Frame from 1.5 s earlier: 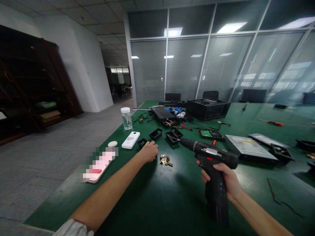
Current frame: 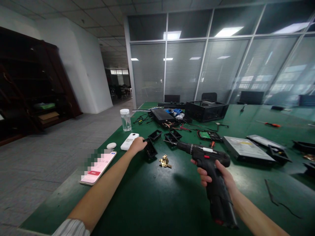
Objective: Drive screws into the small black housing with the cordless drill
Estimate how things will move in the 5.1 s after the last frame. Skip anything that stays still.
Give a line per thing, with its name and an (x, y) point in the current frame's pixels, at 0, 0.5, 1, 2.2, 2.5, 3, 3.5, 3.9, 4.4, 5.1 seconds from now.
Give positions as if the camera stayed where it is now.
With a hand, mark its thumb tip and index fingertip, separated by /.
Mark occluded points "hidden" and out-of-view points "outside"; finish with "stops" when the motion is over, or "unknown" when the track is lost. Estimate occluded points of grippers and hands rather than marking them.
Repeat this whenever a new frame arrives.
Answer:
black cordless drill: (211, 167) (221, 167) (216, 164) (177, 169) (178, 169) (178, 170) (178, 171) (178, 170) stops
small black plastic housing: (150, 149) (149, 147) (144, 145) (145, 149) (145, 149) stops
left hand: (146, 143)/(145, 144) (148, 136)/(147, 140) (139, 135)/(147, 136) (140, 138)/(146, 138) (140, 138)/(146, 139) (140, 138)/(146, 139) (140, 137)/(146, 139) (140, 138)/(146, 139) (143, 138)/(146, 139) (142, 137)/(148, 141)
right hand: (213, 162)/(197, 161) (223, 176)/(209, 159) (208, 171)/(200, 158) (172, 180)/(170, 174) (173, 178)/(169, 173) (173, 178)/(169, 174) (172, 178)/(169, 174) (172, 178)/(169, 174) (172, 177)/(169, 173) (174, 180)/(171, 175)

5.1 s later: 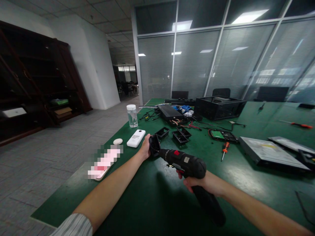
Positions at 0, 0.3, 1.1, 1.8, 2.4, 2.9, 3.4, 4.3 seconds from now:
right hand: (185, 185)/(181, 178) (183, 183)/(183, 179) (181, 182)/(182, 182) stops

